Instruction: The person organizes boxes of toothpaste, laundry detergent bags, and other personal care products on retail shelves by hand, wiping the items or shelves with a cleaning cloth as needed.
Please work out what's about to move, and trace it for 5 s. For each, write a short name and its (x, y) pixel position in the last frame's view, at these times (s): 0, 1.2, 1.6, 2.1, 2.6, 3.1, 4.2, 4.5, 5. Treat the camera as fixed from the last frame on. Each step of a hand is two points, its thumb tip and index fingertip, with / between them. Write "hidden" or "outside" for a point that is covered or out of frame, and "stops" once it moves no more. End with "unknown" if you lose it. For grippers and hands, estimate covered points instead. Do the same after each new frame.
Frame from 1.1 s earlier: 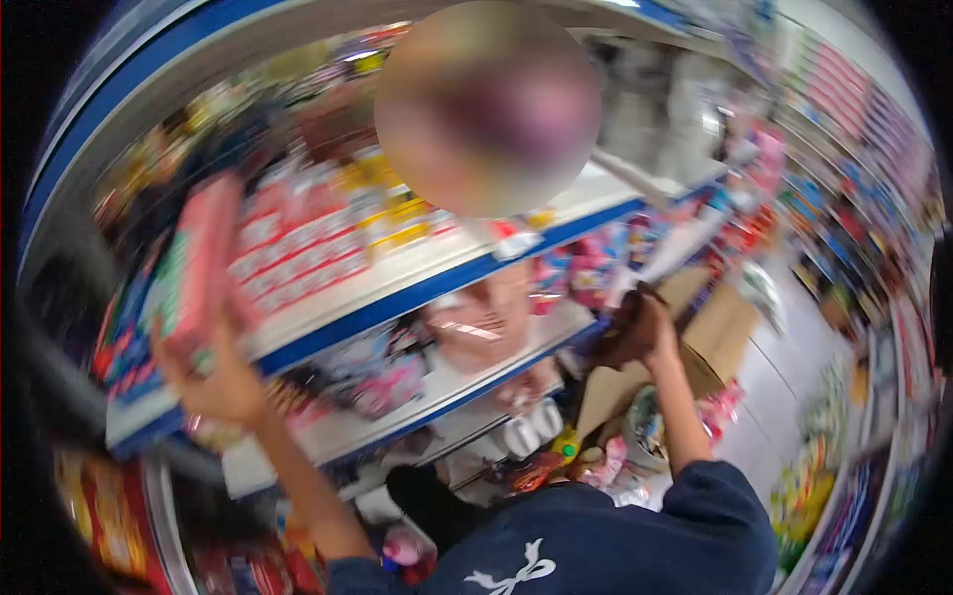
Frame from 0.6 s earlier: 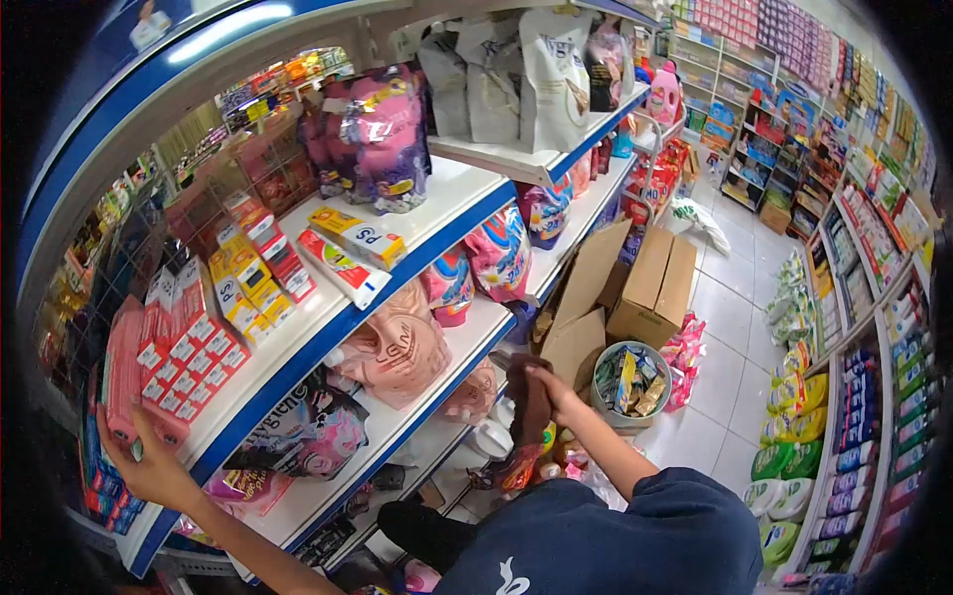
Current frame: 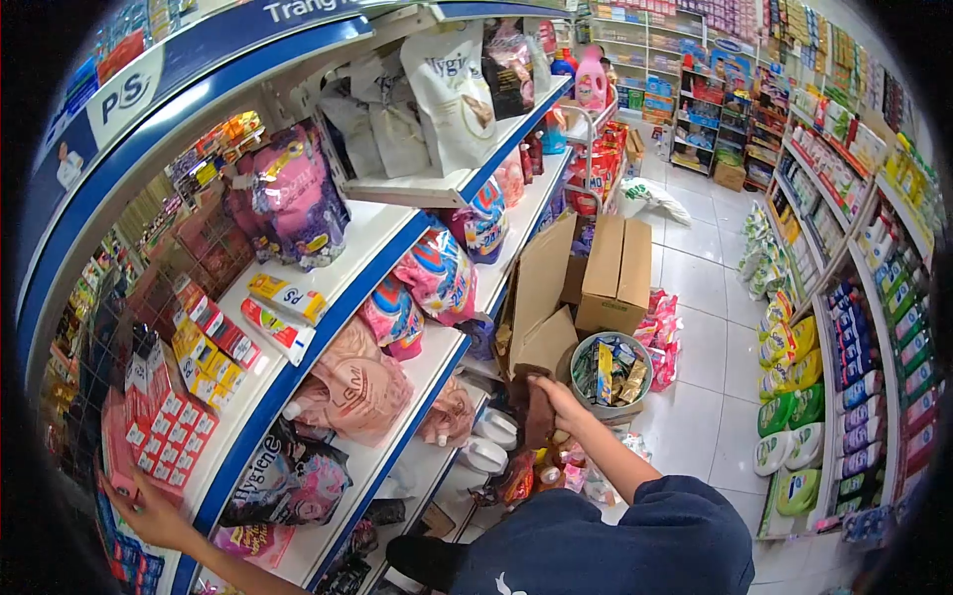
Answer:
yellow toothpaste box: (287, 297) (287, 297) (287, 297) (279, 290) (498, 387) (556, 425) (524, 410) (598, 507) (597, 559)
brown cleaning cloth: (535, 409) (534, 444) (504, 474) (528, 458) (533, 396) (578, 369) (542, 481) (617, 457) (615, 528)
left hand: (123, 464)/(100, 473) (166, 473)/(144, 479) (329, 333)/(288, 298) (319, 305)/(296, 290) (528, 442)/(489, 423) (558, 463)/(538, 436) (546, 494)/(517, 447) (612, 545)/(588, 497) outside/(589, 573)
right hand: (534, 378)/(525, 378) (549, 396)/(521, 409) (513, 438)/(495, 445) (539, 429)/(522, 436) (540, 423)/(536, 368) (580, 352)/(576, 340) (533, 486)/(523, 439) (615, 434)/(612, 419) (613, 489)/(577, 502)

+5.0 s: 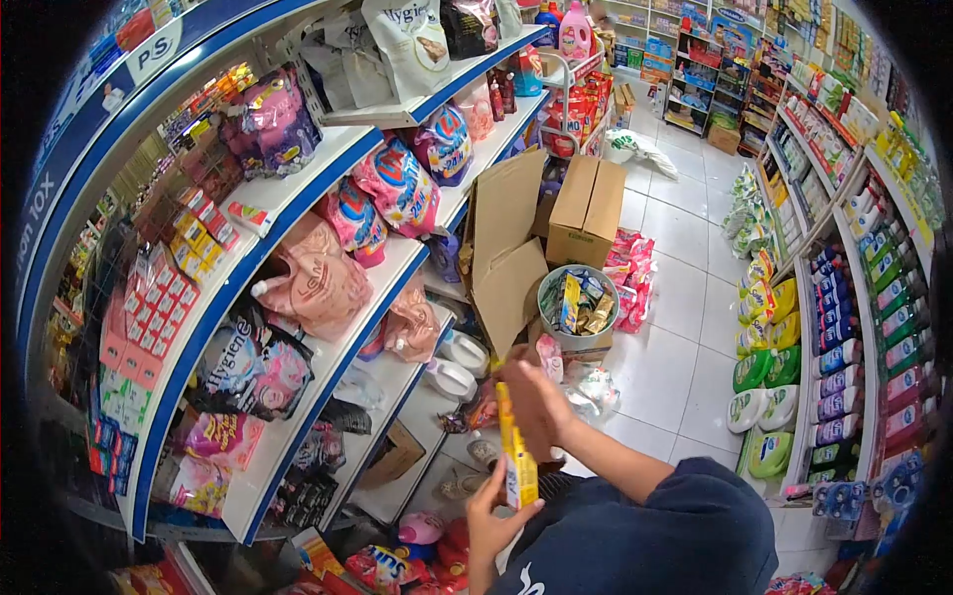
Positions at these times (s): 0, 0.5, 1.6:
yellow toothpaste box: (515, 446) (472, 496) (168, 241)
brown cleaning cloth: (529, 409) (476, 442) (454, 269)
left hand: (541, 503)/(503, 456) (507, 523)/(463, 482) (191, 257)/(170, 244)
right hand: (524, 363)/(493, 377) (456, 423)/(452, 388) (463, 222)/(459, 221)

